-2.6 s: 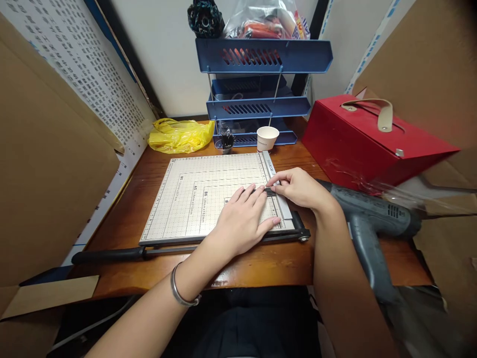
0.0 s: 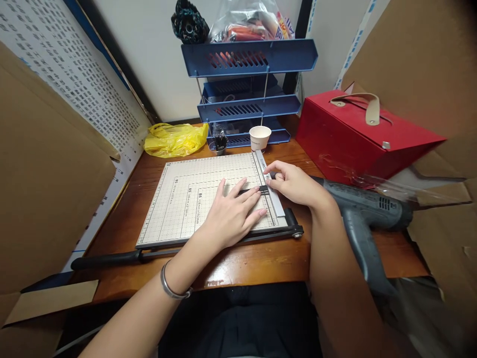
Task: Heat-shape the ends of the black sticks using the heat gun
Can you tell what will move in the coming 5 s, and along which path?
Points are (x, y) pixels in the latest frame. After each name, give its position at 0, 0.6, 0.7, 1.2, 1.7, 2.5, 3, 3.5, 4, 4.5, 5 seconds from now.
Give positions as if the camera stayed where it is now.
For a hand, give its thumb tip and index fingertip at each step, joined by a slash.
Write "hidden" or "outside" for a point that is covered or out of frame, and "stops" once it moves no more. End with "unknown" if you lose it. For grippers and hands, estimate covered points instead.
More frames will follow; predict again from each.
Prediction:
bundle of thin black sticks: (257, 190) (258, 189) (256, 189) (250, 191) (253, 191) (247, 191) (255, 191) (260, 191) (263, 191) (263, 190) (251, 192)
left hand: (266, 211)/(263, 194) (265, 210)/(261, 188) (258, 206)/(255, 184) (242, 197)/(243, 191) (264, 217)/(251, 194) (239, 194)/(238, 192) (268, 215)/(252, 189) (267, 207)/(258, 190) (264, 195)/(259, 188) (266, 193)/(261, 189) (248, 199)/(246, 188)
right hand: (267, 181)/(265, 177) (267, 188)/(263, 186) (264, 192)/(260, 186) (265, 195)/(259, 187) (264, 194)/(262, 188) (257, 192)/(252, 190) (259, 185)/(254, 184) (268, 180)/(267, 180) (269, 178)/(268, 180) (269, 176)/(269, 179) (262, 187)/(260, 187)

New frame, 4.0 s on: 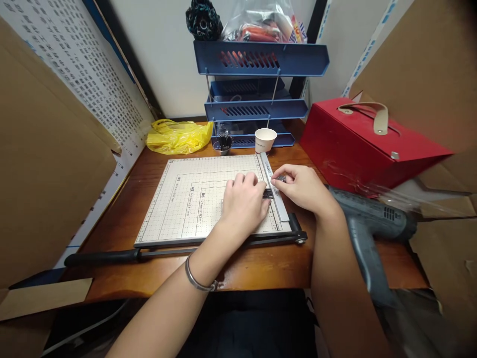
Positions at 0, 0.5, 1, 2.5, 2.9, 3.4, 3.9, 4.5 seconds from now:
bundle of thin black sticks: (267, 194) (267, 193) (255, 194) (263, 194) (263, 194) (262, 193) (262, 192) (267, 192)
left hand: (267, 198)/(263, 191) (270, 196)/(265, 192) (252, 202)/(250, 190) (261, 195)/(263, 197) (261, 194)/(263, 197) (260, 194)/(257, 197) (260, 199)/(256, 194) (267, 196)/(261, 198)
right hand: (274, 181)/(273, 183) (274, 179)/(274, 182) (267, 190)/(265, 190) (269, 196)/(265, 199) (269, 195)/(266, 199) (268, 196)/(266, 199) (371, 238)/(404, 235) (350, 234)/(389, 226)

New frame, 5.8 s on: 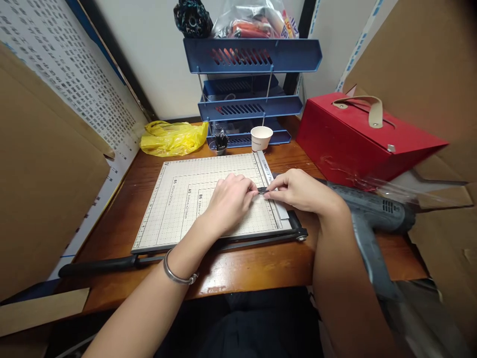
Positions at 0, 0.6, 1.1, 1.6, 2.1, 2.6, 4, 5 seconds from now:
left hand: (255, 191)/(253, 196) (258, 189)/(261, 194) (260, 192)/(263, 197) (262, 192)/(265, 195) (260, 192)/(262, 195) (260, 192)/(263, 196) (262, 190)/(264, 192) (254, 190)/(255, 193)
right hand: (264, 196)/(268, 201) (262, 190)/(261, 194) (265, 192)/(262, 194) (266, 194)/(265, 196) (267, 193)/(265, 194) (268, 194)/(264, 195) (261, 189)/(261, 188) (270, 177)/(271, 182)

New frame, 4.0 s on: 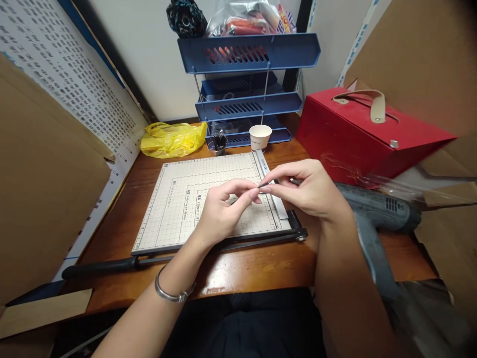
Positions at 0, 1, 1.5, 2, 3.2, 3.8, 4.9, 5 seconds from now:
left hand: (259, 191)/(262, 193) (252, 191)/(253, 194) (254, 197)/(252, 200) (258, 192)/(259, 196) (258, 182)/(258, 184) (258, 183)/(262, 185) (257, 189)/(260, 189) (258, 192)/(259, 195)
right hand: (259, 189)/(259, 189) (267, 178)/(269, 182) (271, 161)/(274, 176) (268, 170)/(273, 180) (264, 179)/(264, 181) (264, 180)/(264, 183) (269, 175)/(267, 178) (275, 163)/(274, 175)

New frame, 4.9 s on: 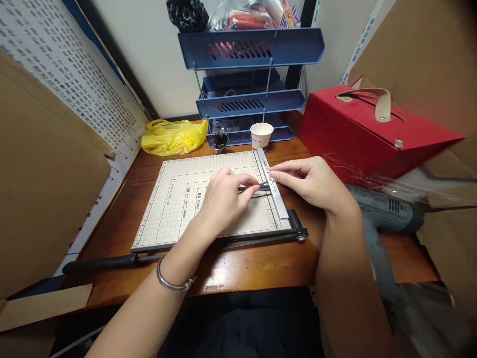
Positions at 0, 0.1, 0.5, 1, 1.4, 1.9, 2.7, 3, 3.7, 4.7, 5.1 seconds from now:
left hand: (258, 188)/(261, 188) (259, 191)/(260, 193) (260, 191)/(260, 194) (258, 188)/(257, 194) (259, 196)/(257, 199) (258, 191)/(257, 195) (261, 190)/(259, 193) (264, 193)/(261, 186) (271, 202)/(262, 182) (275, 213)/(256, 186) (279, 214)/(257, 186)
right hand: (270, 174)/(268, 176) (277, 162)/(276, 174) (274, 163)/(275, 176) (271, 167)/(270, 176) (271, 169)/(269, 175) (270, 169)/(269, 177) (269, 173)/(267, 178) (269, 172)/(267, 178) (269, 172)/(267, 178) (267, 189)/(265, 154) (272, 173)/(270, 153)

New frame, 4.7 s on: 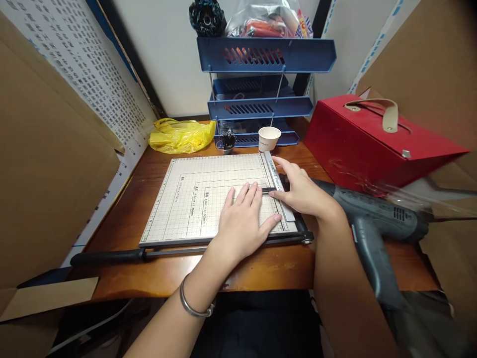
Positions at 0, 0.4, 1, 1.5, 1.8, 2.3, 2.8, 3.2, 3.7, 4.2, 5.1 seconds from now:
bundle of thin black sticks: (265, 191) (264, 192) (263, 193) (264, 195) (263, 195) (266, 196) (262, 195) (268, 196) (272, 197) (266, 195) (259, 196)
left hand: (282, 215)/(263, 188) (286, 217)/(264, 188) (291, 219)/(268, 190) (289, 222)/(269, 193) (297, 225)/(274, 195) (292, 217)/(268, 189) (299, 220)/(273, 191) (286, 216)/(266, 189) (276, 201)/(269, 196) (270, 200)/(264, 191) (249, 198)/(251, 198)
right hand: (274, 192)/(273, 158) (279, 176)/(278, 156) (278, 177)/(273, 160) (278, 177)/(273, 162) (277, 177)/(274, 161) (278, 176)/(273, 161) (278, 176)/(273, 163) (278, 182)/(272, 166) (278, 180)/(276, 175) (276, 183)/(271, 178) (273, 197)/(265, 194)

